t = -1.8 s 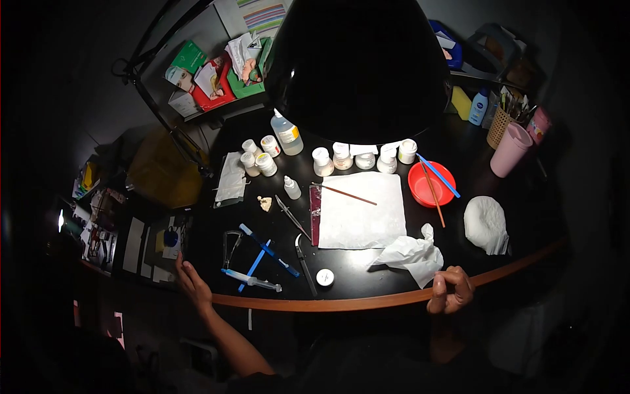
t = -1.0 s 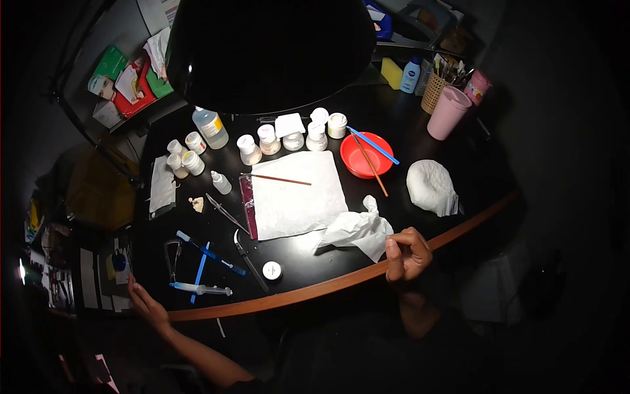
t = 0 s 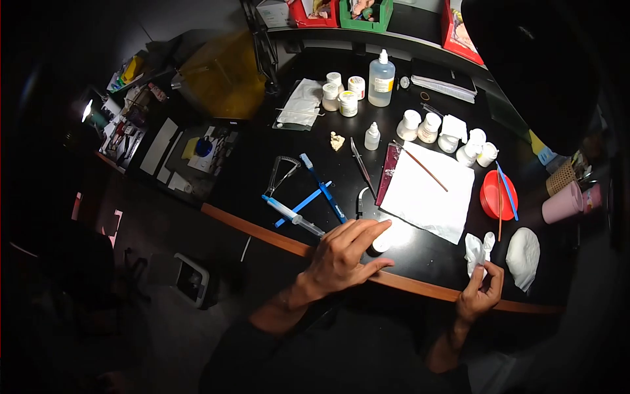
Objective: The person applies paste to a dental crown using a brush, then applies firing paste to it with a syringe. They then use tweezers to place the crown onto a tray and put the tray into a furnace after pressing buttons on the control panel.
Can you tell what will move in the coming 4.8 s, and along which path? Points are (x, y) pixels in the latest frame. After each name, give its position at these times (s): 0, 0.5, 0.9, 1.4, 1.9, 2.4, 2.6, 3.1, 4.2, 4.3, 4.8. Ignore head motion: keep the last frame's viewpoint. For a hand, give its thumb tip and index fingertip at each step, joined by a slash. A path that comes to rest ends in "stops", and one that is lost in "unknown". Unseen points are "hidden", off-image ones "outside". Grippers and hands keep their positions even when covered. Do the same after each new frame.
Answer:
crumpled white tissue: (477, 252) (480, 260) (474, 275) (439, 267) (443, 272) (468, 258) stops
small white-lidded paste jar: (380, 243) (284, 161) (263, 152) stops
left hand: (390, 263)/(387, 221) (300, 167)/(281, 135) (270, 148)/(252, 128) (434, 282)/(444, 269) (438, 287)/(438, 279) (324, 252)/(317, 236) (277, 243)/(271, 230) (286, 243)/(277, 225) (336, 153)/(331, 115) (334, 150)/(331, 115) (330, 148)/(324, 109)
right hand: (482, 266)/(482, 264) (486, 274)/(488, 271) (483, 290)/(486, 286) (437, 281)/(439, 276) (442, 283)/(447, 278) (507, 300)/(494, 289) (496, 359)/(483, 344) outside/(435, 380) (494, 326)/(506, 315) (496, 325)/(508, 314) (499, 327)/(509, 318)

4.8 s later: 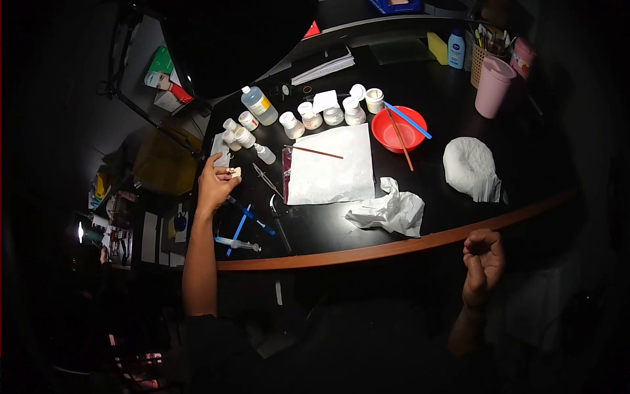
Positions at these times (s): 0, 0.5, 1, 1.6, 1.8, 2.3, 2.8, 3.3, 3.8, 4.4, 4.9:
beige honeycomb firing tray with dental crown: (235, 172) (228, 213) (225, 222) (236, 230) (227, 231) (170, 249) (155, 380) outside outside outside outside
left hand: (239, 181)/(222, 155) (233, 221)/(210, 193) (229, 230)/(207, 196) (237, 238)/(222, 201) (230, 239)/(212, 203) (175, 256)/(156, 228) (143, 382)/(121, 368) outside outside outside outside
right hand: (469, 257)/(473, 242) (475, 344)/(443, 347) (281, 388)/(251, 378) (325, 236)/(321, 220) (308, 236)/(304, 222) (212, 234)/(208, 228) (132, 342)/(133, 342) outside outside outside (113, 381)/(113, 381)

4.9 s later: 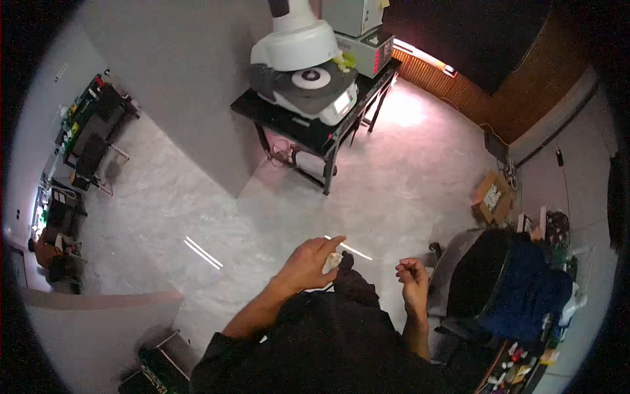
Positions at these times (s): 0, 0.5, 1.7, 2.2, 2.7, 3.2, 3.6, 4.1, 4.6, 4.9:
beige honeycomb firing tray with dental crown: (334, 260) (407, 129) (421, 61) stops
left hand: (335, 268)/(344, 236) (408, 137)/(411, 114) (423, 65)/(412, 54) stops
right hand: (403, 269)/(402, 264) (435, 110)/(434, 107) (393, 69)/(389, 60) (391, 69)/(386, 60) (394, 67)/(390, 59) (391, 67)/(388, 59) (392, 61)/(390, 51) (394, 60)/(391, 53) (415, 66)/(413, 66) (419, 63)/(415, 65)

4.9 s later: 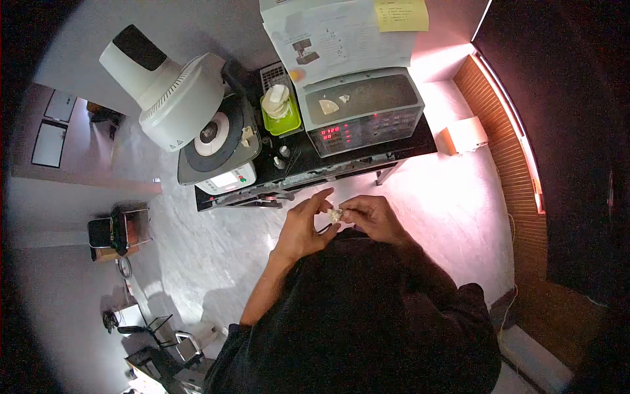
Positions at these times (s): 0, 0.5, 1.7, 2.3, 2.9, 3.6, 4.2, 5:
right hand: (345, 213)/(340, 208) (347, 219)/(343, 216) (352, 217)/(348, 213) stops

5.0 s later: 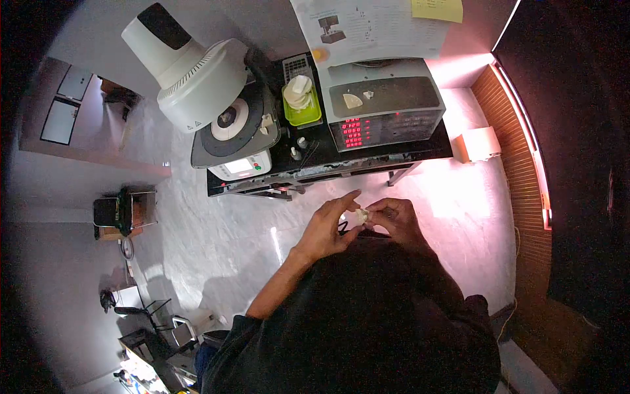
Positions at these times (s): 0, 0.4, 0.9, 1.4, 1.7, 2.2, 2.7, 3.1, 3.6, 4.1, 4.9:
left hand: (358, 230)/(358, 190) (358, 231)/(358, 192) (360, 231)/(356, 193) (359, 228)/(358, 208) (359, 226)/(358, 214) (353, 221)/(349, 214) (352, 217)/(349, 210) (351, 211)/(348, 206) (354, 213)/(350, 210) (354, 214)/(351, 212) (350, 217)/(348, 215)

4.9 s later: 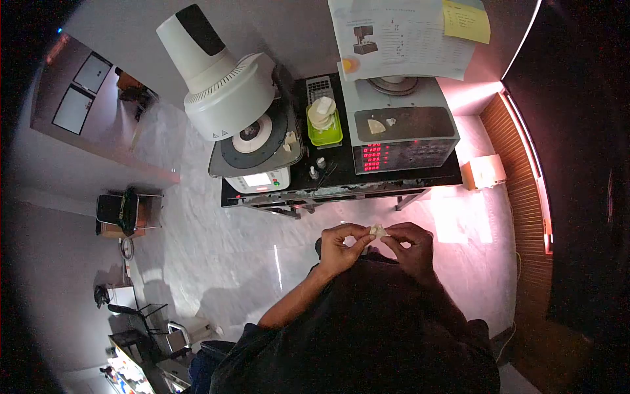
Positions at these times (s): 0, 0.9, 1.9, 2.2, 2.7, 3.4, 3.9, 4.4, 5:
beige honeycomb firing tray with dental crown: (378, 231) (379, 227) (415, 197) (438, 158) (428, 111) (405, 73) (407, 67) (408, 63) (408, 61)
left hand: (371, 236)/(368, 234) (371, 234)/(368, 228) (347, 213)/(336, 189) stops
right hand: (384, 239)/(388, 231) (386, 235)/(390, 228) (420, 207)/(425, 203) (442, 167)/(446, 165) (430, 118)/(434, 116) (406, 78)/(412, 78) (410, 69)/(416, 71) (413, 68)/(418, 70) (409, 64)/(416, 66)

